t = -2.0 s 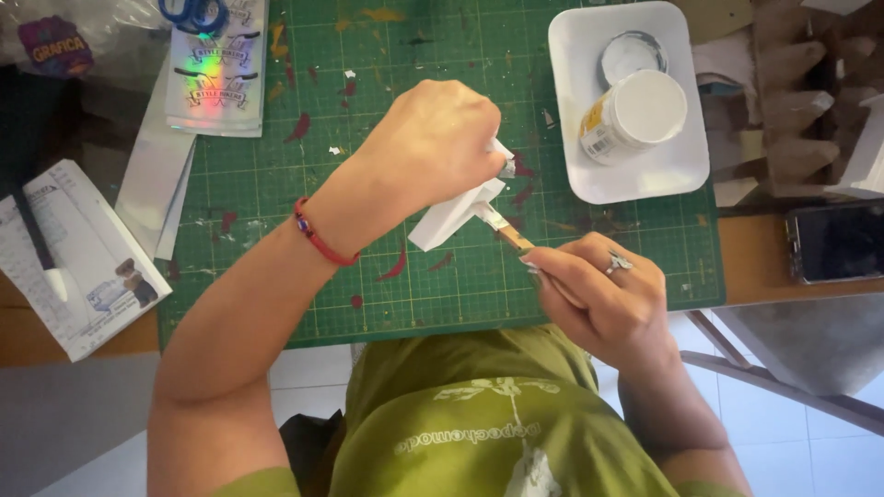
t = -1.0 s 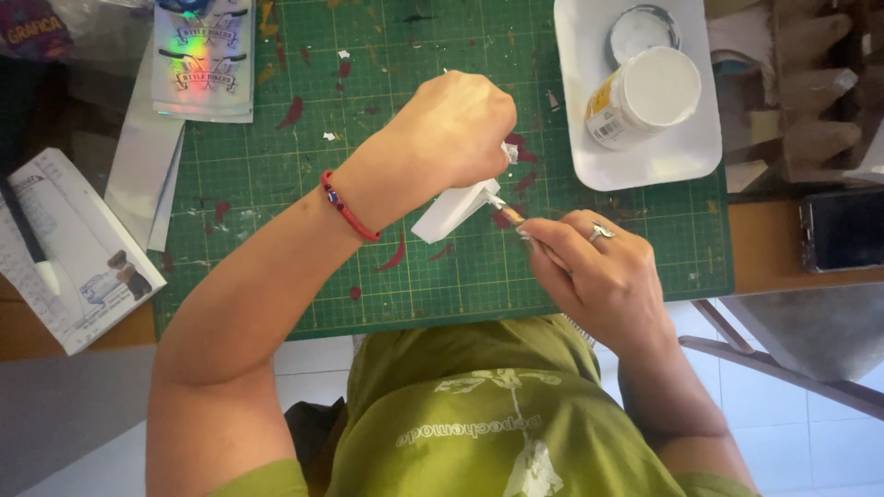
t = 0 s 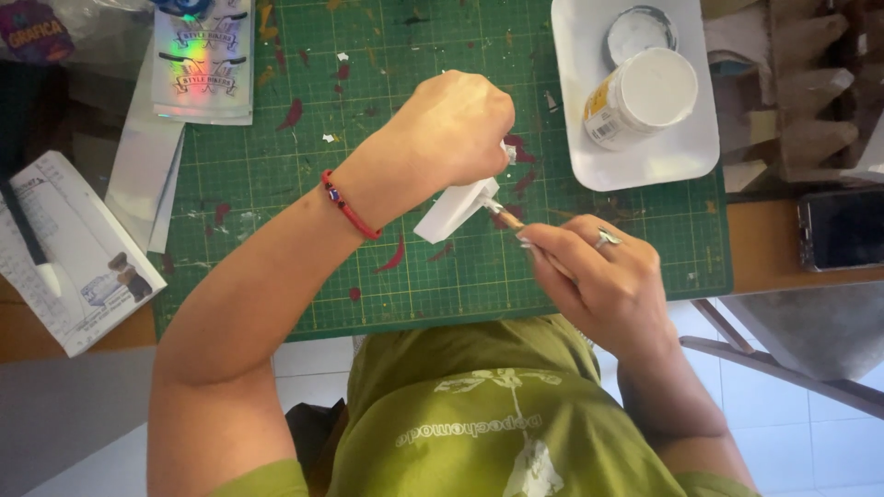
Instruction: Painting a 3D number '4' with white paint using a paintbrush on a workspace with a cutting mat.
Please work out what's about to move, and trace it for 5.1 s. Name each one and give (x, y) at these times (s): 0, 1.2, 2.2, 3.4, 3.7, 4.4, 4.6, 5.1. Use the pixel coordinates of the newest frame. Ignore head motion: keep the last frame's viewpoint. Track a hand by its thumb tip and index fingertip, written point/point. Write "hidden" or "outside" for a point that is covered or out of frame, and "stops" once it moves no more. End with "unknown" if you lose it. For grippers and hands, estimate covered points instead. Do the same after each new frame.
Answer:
white 3D number 4: (456, 206) (477, 147) (512, 150) (517, 170) (514, 170) (514, 170) (509, 166) (517, 174)
wooden-handled paintbrush: (525, 233) (687, 172) (754, 113) (588, 267) (576, 261) (574, 256) (575, 258) (579, 263)
left hand: (491, 147)/(468, 152) (482, 94)/(485, 103) (473, 189)/(475, 154) (494, 222)/(481, 177) (497, 225)/(482, 173) (500, 225)/(486, 175) (496, 223)/(480, 174) (499, 224)/(487, 179)
right hand: (537, 241)/(531, 238) (724, 200)/(724, 194) (814, 110)/(790, 112) (622, 281)/(607, 290) (607, 279)/(576, 281) (616, 261)/(570, 268) (612, 267)/(575, 272) (600, 271)/(571, 278)

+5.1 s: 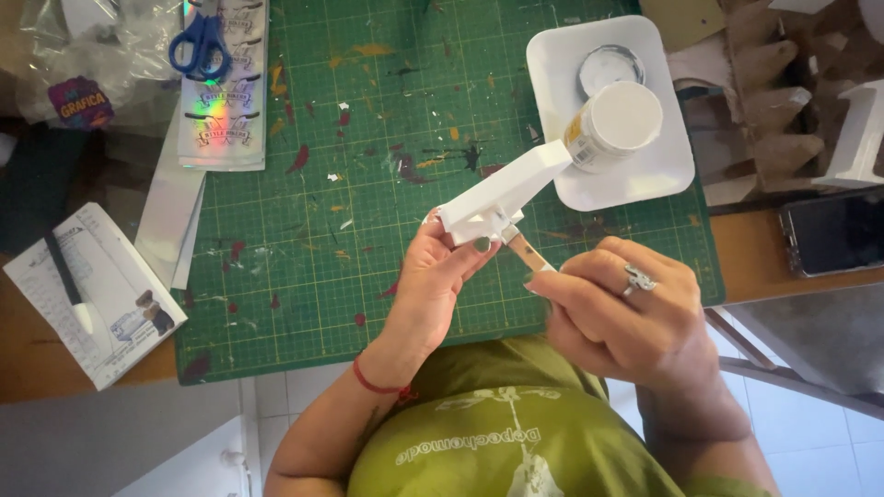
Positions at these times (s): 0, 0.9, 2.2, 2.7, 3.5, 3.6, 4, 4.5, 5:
white 3D number 4: (497, 197) (497, 198) (480, 188) (483, 199) (471, 201) (472, 200) (471, 202) (475, 210) (472, 211)
wooden-handled paintbrush: (544, 271) (547, 241) (609, 250) (599, 219) (644, 197) (656, 205) (669, 208) (629, 205) (633, 202)
left hand: (483, 244)/(472, 204) (490, 243)/(477, 204) (462, 244)/(447, 204) (461, 252)/(457, 217) (449, 250)/(450, 217) (448, 249)/(446, 213) (443, 249)/(434, 210) (453, 254)/(456, 222) (450, 247)/(449, 222)
right hand: (563, 277)/(539, 284) (563, 240)/(544, 236) (623, 261)/(637, 261) (622, 233)/(622, 229) (669, 208)/(674, 202) (684, 212)/(687, 208) (711, 223)/(712, 219) (662, 212)/(664, 209) (669, 208)/(666, 204)

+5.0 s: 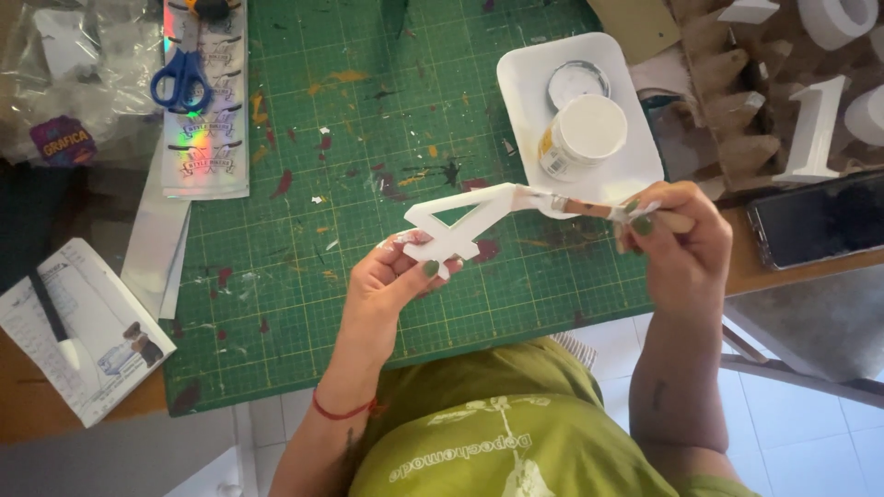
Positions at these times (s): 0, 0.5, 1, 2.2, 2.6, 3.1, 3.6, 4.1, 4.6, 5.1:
white 3D number 4: (453, 228) (455, 223) (475, 227) (469, 217) (472, 215) (472, 215) (471, 218) (472, 226) (468, 223) (465, 219)
wooden-handled paintbrush: (605, 211) (625, 208) (543, 231) (610, 143) (669, 148) (639, 153) (660, 171) (573, 218) (586, 201) (613, 198)
left hand: (434, 265)/(432, 239) (432, 261)/(430, 234) (459, 270)/(454, 235) (446, 266)/(442, 229) (450, 265)/(444, 228) (449, 265)/(443, 230) (449, 264)/(447, 232) (451, 267)/(452, 233) (447, 267)/(445, 235) (443, 265)/(441, 234)
right hand: (639, 216)/(636, 212) (664, 214)/(667, 208) (564, 235)/(566, 237) (619, 130)/(600, 135) (728, 126)/(691, 144) (677, 140)/(646, 144) (723, 175)/(700, 198) (610, 220)/(612, 214) (623, 201)/(626, 198) (649, 195)/(657, 199)

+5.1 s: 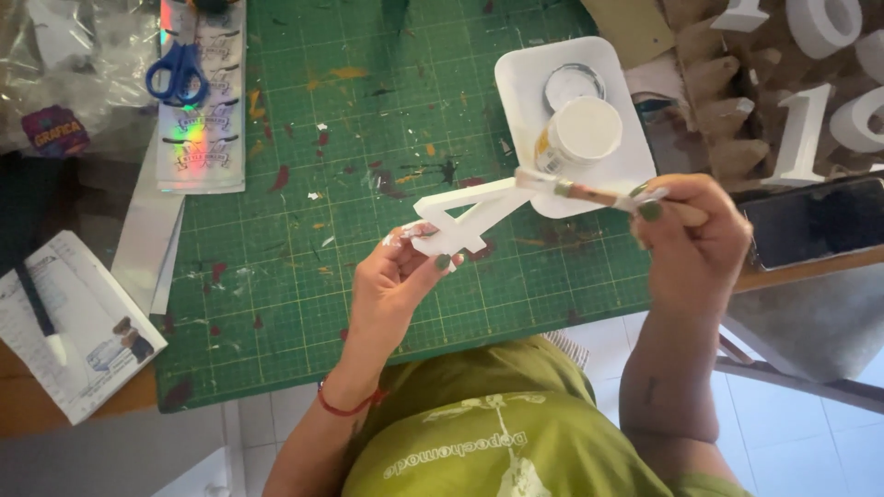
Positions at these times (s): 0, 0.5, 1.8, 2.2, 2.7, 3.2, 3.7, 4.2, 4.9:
white 3D number 4: (466, 217) (469, 220) (475, 226) (479, 230) (488, 229) (467, 224) (472, 213) (471, 212) (470, 225)
wooden-handled paintbrush: (610, 199) (587, 210) (559, 214) (554, 217) (553, 198) (602, 195) (643, 145) (660, 142) (607, 187)
left hand: (443, 262)/(440, 232) (449, 264)/(446, 229) (452, 268)/(451, 236) (456, 271)/(455, 236) (460, 274)/(460, 237) (442, 264)/(438, 228) (440, 257)/(432, 220) stops
right hand: (646, 196)/(654, 200) (627, 209)/(627, 203) (593, 216)/(587, 201) (590, 211)/(582, 201) (582, 190)/(580, 182) (645, 180)/(643, 183) (673, 134)/(661, 143) (702, 117)/(696, 143) (660, 148)/(640, 181)

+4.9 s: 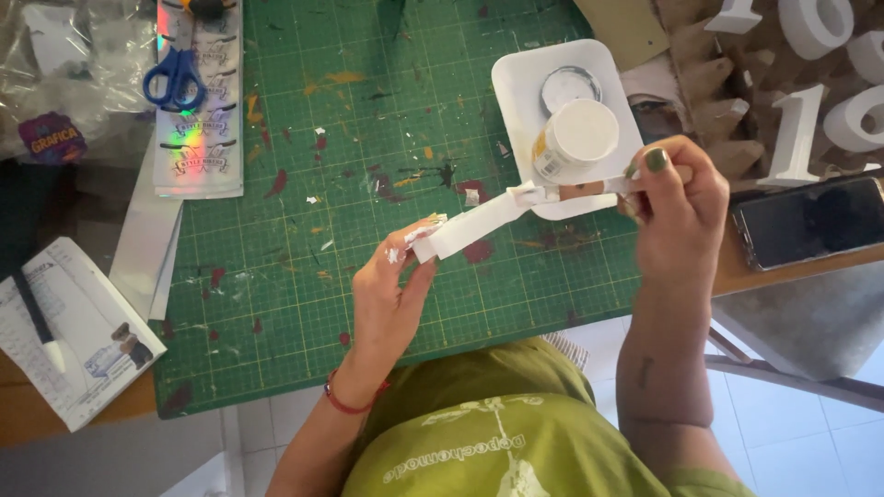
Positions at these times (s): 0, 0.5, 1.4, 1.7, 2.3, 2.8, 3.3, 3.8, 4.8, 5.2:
white 3D number 4: (467, 226) (469, 218) (466, 220) (460, 219) (465, 218) (463, 216) (450, 206) (450, 207) (458, 209) (459, 207)
wooden-handled paintbrush: (602, 188) (645, 187) (642, 198) (574, 221) (550, 239) (543, 250) (573, 230) (561, 231) (495, 309) (506, 303)
left hand: (431, 258)/(430, 226) (427, 258)/(425, 222) (422, 260)/(423, 223) (417, 253)/(416, 229) (421, 253)/(426, 233) (420, 254)/(422, 230) (426, 258)/(410, 234) (429, 259)/(415, 231) stops
right hand: (654, 148)/(636, 181) (716, 160)/(691, 180) (701, 193)/(676, 191) (602, 238)/(593, 237) (573, 264)/(560, 258) (565, 283)/(555, 275) (594, 255)/(588, 254) (583, 260)/(572, 256) (517, 336)/(502, 330) (534, 323)/(520, 320)

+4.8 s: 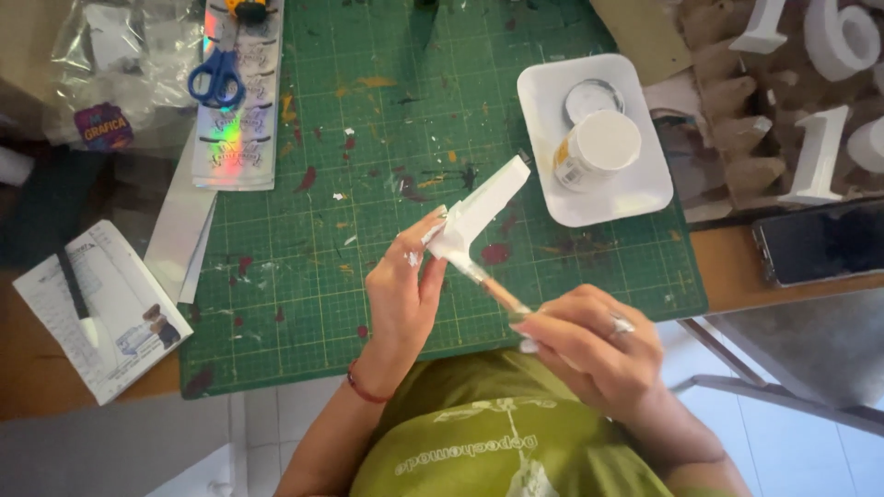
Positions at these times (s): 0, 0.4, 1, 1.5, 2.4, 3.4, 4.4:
white 3D number 4: (479, 210) (480, 209) (479, 208) (478, 211) (473, 210) (462, 221) (465, 223)
wooden-handled paintbrush: (514, 305) (524, 300) (530, 290) (545, 287) (667, 165) (669, 162) (534, 284)
left hand: (444, 251)/(438, 237) (445, 252)/(440, 233) (446, 253)/(435, 231) (444, 257)/(438, 232) (440, 255)/(431, 229) (440, 243)/(437, 213) (449, 242)/(438, 215)
right hand: (534, 332)/(520, 325) (551, 321)/(537, 317) (571, 308)/(548, 308) (578, 305)/(564, 309) (683, 165)/(682, 167) (702, 166)/(696, 168) (551, 305)/(543, 305)

